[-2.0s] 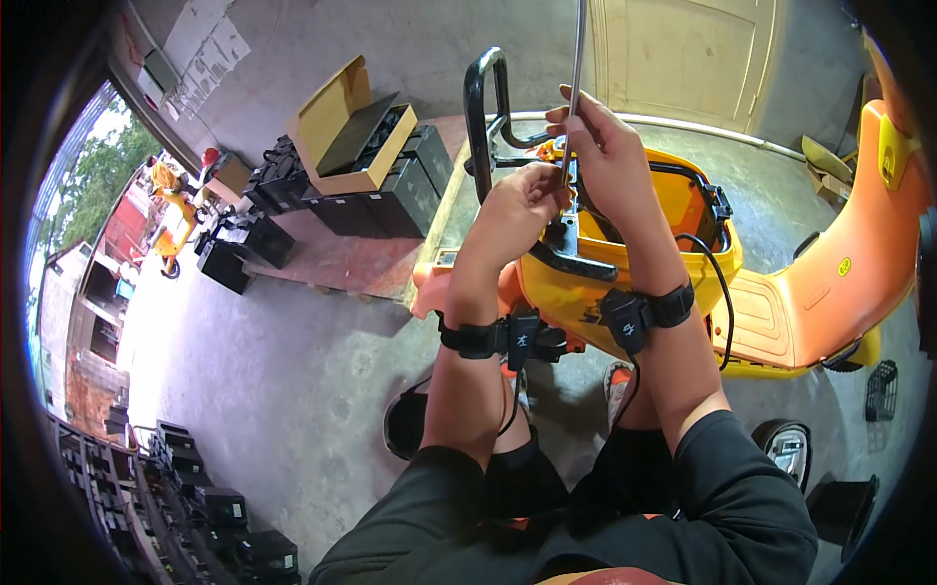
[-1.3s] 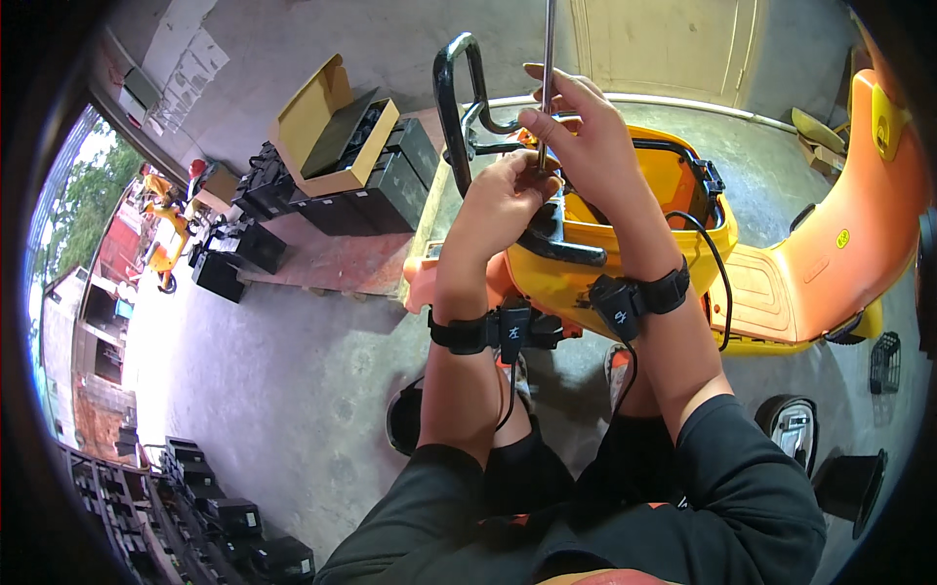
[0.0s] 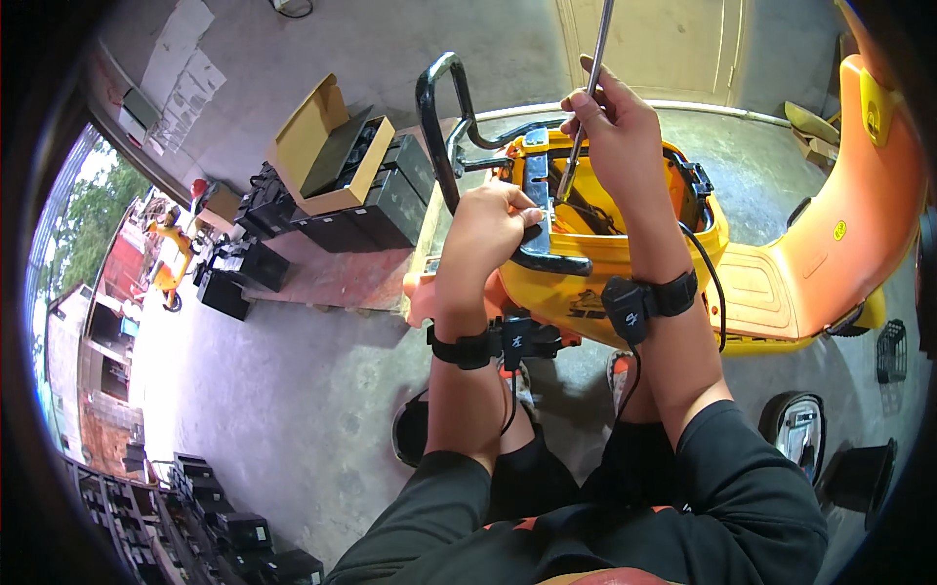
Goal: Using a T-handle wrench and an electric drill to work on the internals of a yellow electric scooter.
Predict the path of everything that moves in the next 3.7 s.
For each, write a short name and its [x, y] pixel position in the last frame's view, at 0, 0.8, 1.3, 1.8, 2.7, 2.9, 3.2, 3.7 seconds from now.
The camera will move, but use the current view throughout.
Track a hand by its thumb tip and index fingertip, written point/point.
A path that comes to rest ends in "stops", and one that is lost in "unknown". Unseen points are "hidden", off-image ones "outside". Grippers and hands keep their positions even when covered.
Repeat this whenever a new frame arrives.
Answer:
metal T-handle wrench: [590, 91] [608, 114] [596, 123] [661, 203] [559, 43] [546, 51] stops
small metal bolt: [540, 215] [387, 272] hidden hidden hidden hidden hidden hidden
left hand: [534, 211]/[529, 207] [371, 277]/[383, 260] [422, 423]/[419, 437] [525, 194]/[523, 190] [545, 211]/[543, 225] stops
right hand: [574, 95]/[582, 64] [601, 74]/[600, 53] [587, 90]/[585, 67] [745, 70]/[696, 74] outside outside outside outside

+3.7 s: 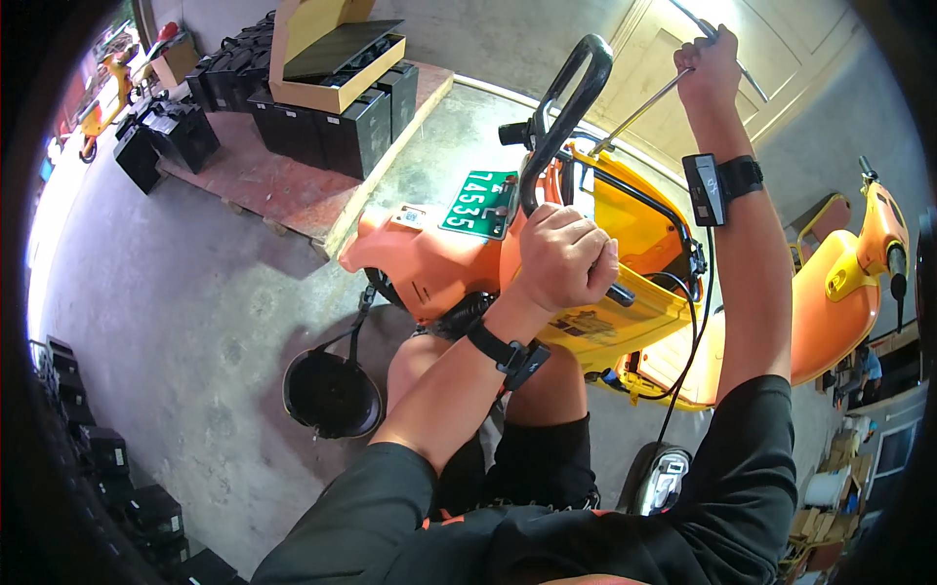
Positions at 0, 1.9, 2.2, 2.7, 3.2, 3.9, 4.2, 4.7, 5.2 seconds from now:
metal T-handle wrench: [656, 97] [645, 87] [639, 82] [638, 84] [638, 79] [653, 93] [651, 90] [663, 95] [655, 89]
right hand: [719, 27]/[698, 26] [664, 22]/[677, 22] [650, 13]/[662, 17] [653, 14]/[655, 22] [642, 13]/[645, 19] [731, 40]/[698, 23] [697, 16]/[684, 17] [685, 35]/[689, 41] [740, 43]/[704, 25]

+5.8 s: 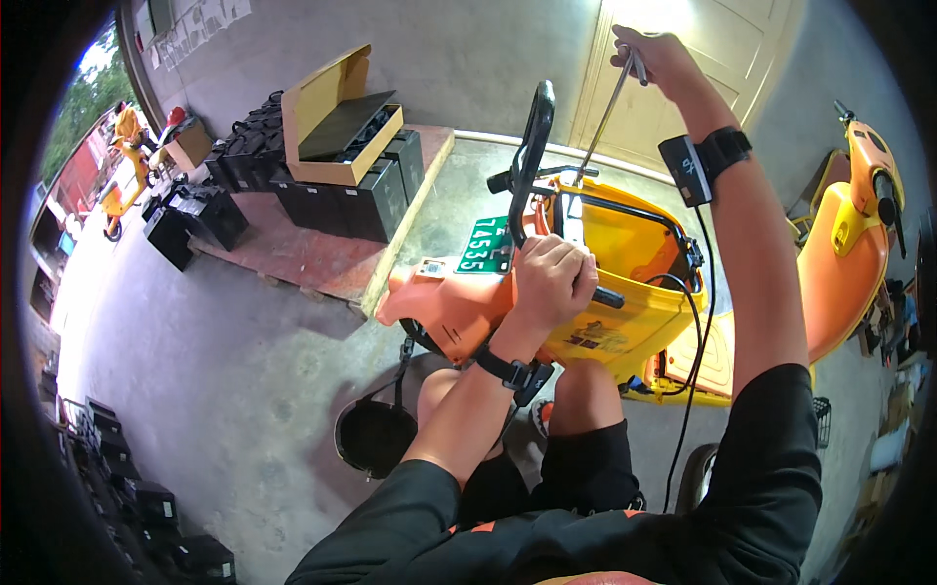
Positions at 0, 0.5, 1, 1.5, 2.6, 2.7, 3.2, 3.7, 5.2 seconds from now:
metal T-handle wrench: [609, 111] [610, 112] [610, 106] [598, 107] [590, 112] [591, 112] [606, 111] [637, 119] [696, 249]
right hand: [612, 31]/[616, 45] [601, 40]/[618, 57] [594, 44]/[598, 40] [626, 29]/[603, 33] [616, 29]/[595, 25] [621, 30]/[602, 27] [625, 34]/[618, 42] [650, 62]/[663, 57] [781, 253]/[760, 258]

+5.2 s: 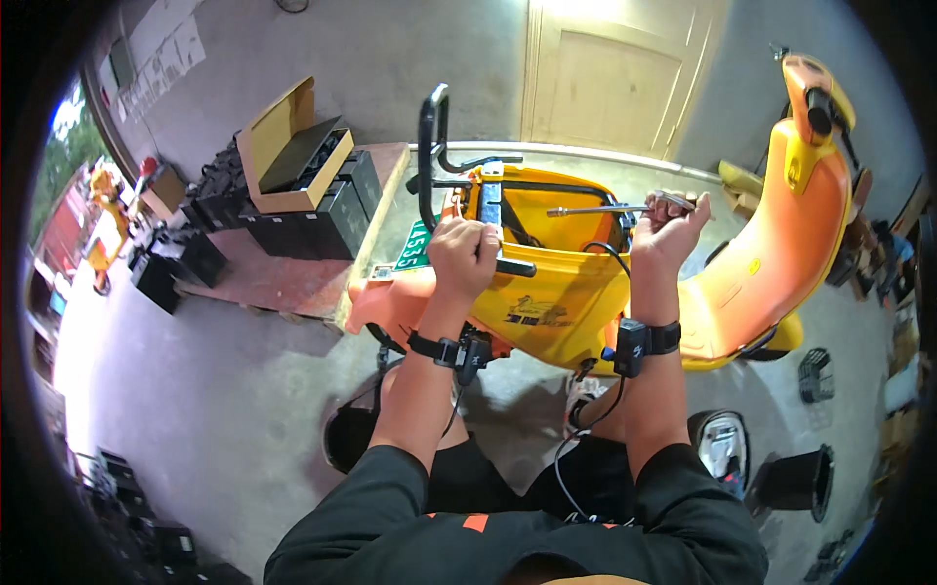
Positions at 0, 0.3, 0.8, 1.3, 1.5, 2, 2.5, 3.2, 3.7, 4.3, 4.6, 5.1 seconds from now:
left hand: [490, 229]/[488, 240] [486, 193]/[476, 212] [480, 174]/[485, 166] [474, 175]/[476, 169] [479, 173]/[470, 167] [485, 169]/[473, 165] [486, 169]/[479, 164] [485, 168]/[474, 162] [476, 171]/[467, 166] [484, 165]/[468, 158] [484, 174]/[475, 170] [485, 170]/[485, 166]
right hand: [709, 195]/[686, 205] [668, 173]/[655, 183] [640, 186]/[623, 192] [630, 183]/[610, 193] [629, 181]/[613, 192] [629, 182]/[614, 194] [629, 186]/[619, 194] [643, 194]/[632, 199] [640, 189]/[632, 196] stops

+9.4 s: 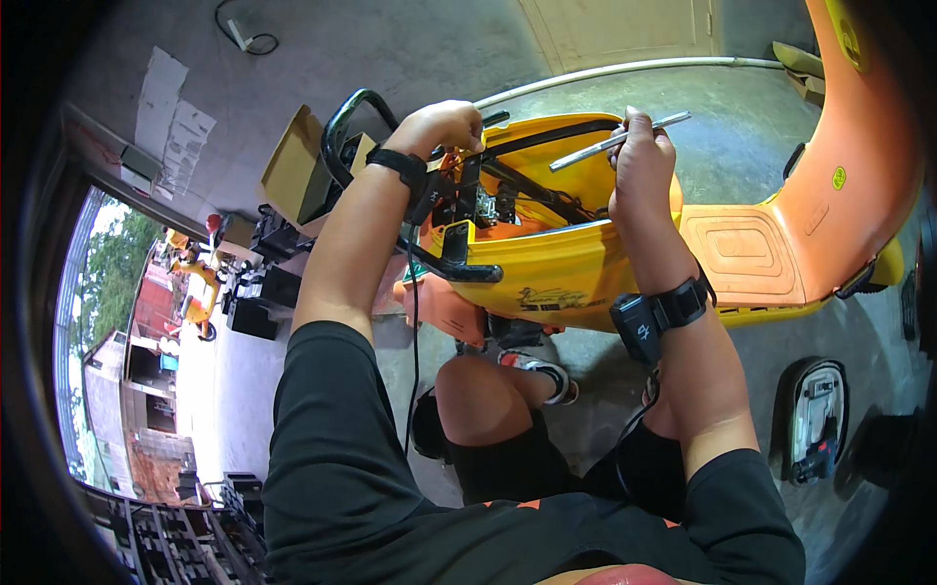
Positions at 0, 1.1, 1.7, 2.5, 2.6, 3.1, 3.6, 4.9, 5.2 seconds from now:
metal T-handle wrench: [619, 140] [618, 140] [617, 140] [632, 150] [641, 158] [646, 157] [628, 163] [431, 84] [436, 77]
left hand: [477, 145]/[469, 139] [471, 120]/[454, 127] [466, 142]/[448, 136] [364, 308]/[357, 296] [383, 365]/[375, 360] [404, 405]/[400, 401] [486, 235]/[491, 233] [519, 231]/[515, 243] [517, 230]/[515, 243]
right hand: [633, 109]/[619, 126] [632, 109]/[618, 126] [630, 108]/[615, 124] [650, 99]/[642, 111] [656, 100]/[651, 111] [669, 104]/[670, 123] [678, 105]/[663, 113] outside/[384, 2] outside

